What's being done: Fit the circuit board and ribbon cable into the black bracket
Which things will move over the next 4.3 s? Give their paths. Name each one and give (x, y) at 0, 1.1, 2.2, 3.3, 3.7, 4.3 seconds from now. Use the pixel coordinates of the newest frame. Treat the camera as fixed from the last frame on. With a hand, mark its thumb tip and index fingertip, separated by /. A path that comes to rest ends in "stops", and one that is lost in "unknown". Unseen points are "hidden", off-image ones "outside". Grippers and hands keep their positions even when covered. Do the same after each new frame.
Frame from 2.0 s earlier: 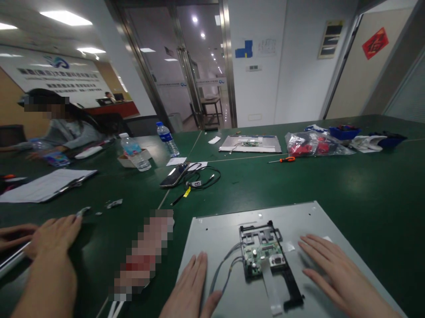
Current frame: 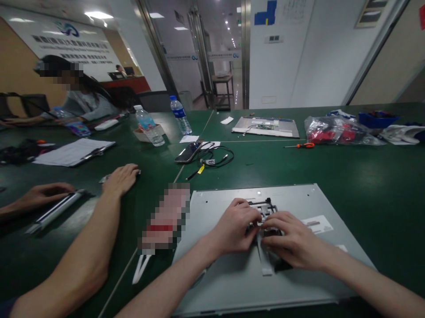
green circuit board in black bracket: (262, 231) (264, 229) (263, 228) (263, 227) (264, 228) (269, 226)
white flat ribbon cable: (264, 254) (268, 250) (266, 247) (264, 246) (264, 244) (270, 244)
left hand: (256, 228)/(260, 227) (263, 247)/(265, 226) (265, 250)/(265, 222) (269, 251)/(267, 221) (268, 247)/(267, 222) (270, 243)/(273, 220)
right hand: (270, 247)/(262, 248) (271, 247)/(261, 245) (271, 248)/(265, 250) (272, 249)/(260, 248) (271, 250)/(260, 248) (276, 240)/(265, 234)

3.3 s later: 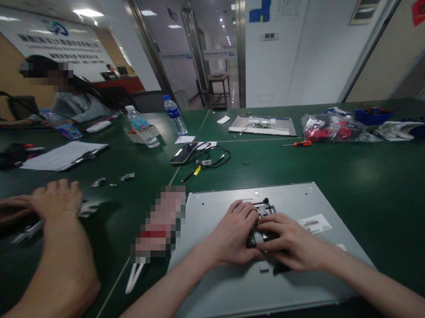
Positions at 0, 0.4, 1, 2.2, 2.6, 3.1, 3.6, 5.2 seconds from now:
green circuit board in black bracket: (260, 233) (262, 234) (268, 232) (275, 223) stops
white flat ribbon cable: (262, 254) (262, 251) (268, 251) (275, 245) (276, 245) (276, 243) (278, 241) (279, 245)
left hand: (267, 258)/(265, 226) (266, 255)/(265, 228) (268, 250)/(271, 225) (273, 239)/(280, 217) (276, 243)/(280, 216) (273, 235)/(280, 215) (270, 223)/(279, 216) (273, 228)/(275, 222)
right hand: (270, 257)/(258, 257) (270, 258)/(258, 257) (274, 247)/(263, 240) (283, 234)/(274, 218) (284, 233)/(281, 235) (282, 246)/(276, 243) (284, 248)/(282, 245) (285, 239)/(281, 241)

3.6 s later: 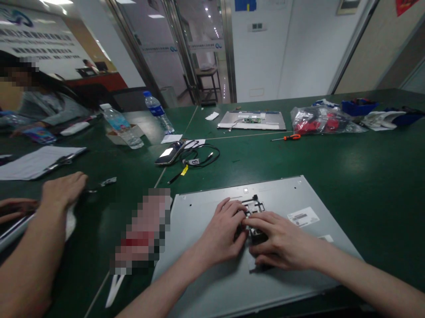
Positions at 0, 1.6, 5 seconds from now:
left hand: (242, 233)/(252, 224) (243, 240)/(245, 234) unknown
right hand: (255, 262)/(254, 257) (253, 254)/(249, 255) (272, 261)/(267, 260)

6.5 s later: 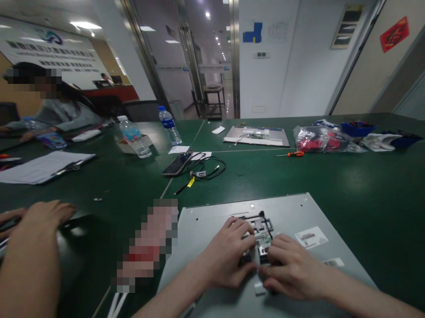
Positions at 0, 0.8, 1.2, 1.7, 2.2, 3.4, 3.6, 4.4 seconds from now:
left hand: (253, 270)/(255, 252) (258, 279)/(259, 248) (258, 278)/(260, 247) (261, 277)/(261, 246) (259, 278)/(259, 247) (261, 282)/(260, 246) (263, 285)/(261, 246) (258, 272)/(257, 247)
right hand: (263, 285)/(260, 275) (266, 276)/(261, 274) (266, 281)/(260, 274) (264, 281)/(258, 275) (265, 279)/(258, 272) (263, 276)/(248, 260) stops

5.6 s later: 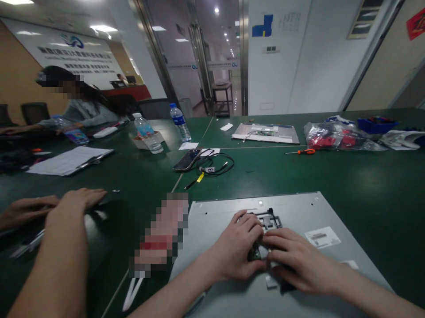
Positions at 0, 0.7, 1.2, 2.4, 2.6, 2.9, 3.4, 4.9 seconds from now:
white flat ribbon cable: (268, 270) (266, 268) (267, 267) (268, 267) (267, 267) (267, 264) stops
left hand: (268, 271)/(265, 242) (271, 275)/(267, 242) (272, 278)/(267, 239) (269, 266)/(269, 239) (268, 263)/(269, 239) (267, 259)/(269, 239) (269, 273)/(268, 239) (266, 264)/(267, 237)
right hand: (276, 270)/(266, 267) (274, 275)/(262, 272) (277, 270)/(266, 269) (274, 263)/(261, 255) (273, 261)/(264, 258) (274, 261)/(266, 261) (273, 268)/(266, 267) (287, 233)/(282, 230)

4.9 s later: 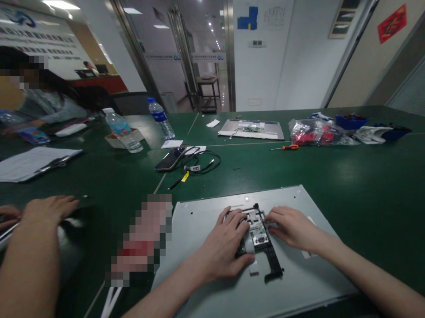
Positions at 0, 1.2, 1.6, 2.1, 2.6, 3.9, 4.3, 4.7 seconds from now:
left hand: (252, 261)/(253, 234) (252, 256)/(253, 235) (256, 262)/(254, 236) (249, 255)/(253, 237) (252, 260)/(254, 237) (251, 253)/(253, 236) stops
right hand: (272, 229)/(267, 226) (257, 265)/(253, 261) (257, 268)/(253, 261) (261, 280)/(256, 271) (261, 276)/(254, 268) (260, 270)/(253, 262) (270, 260)/(260, 255) (272, 233)/(266, 232)

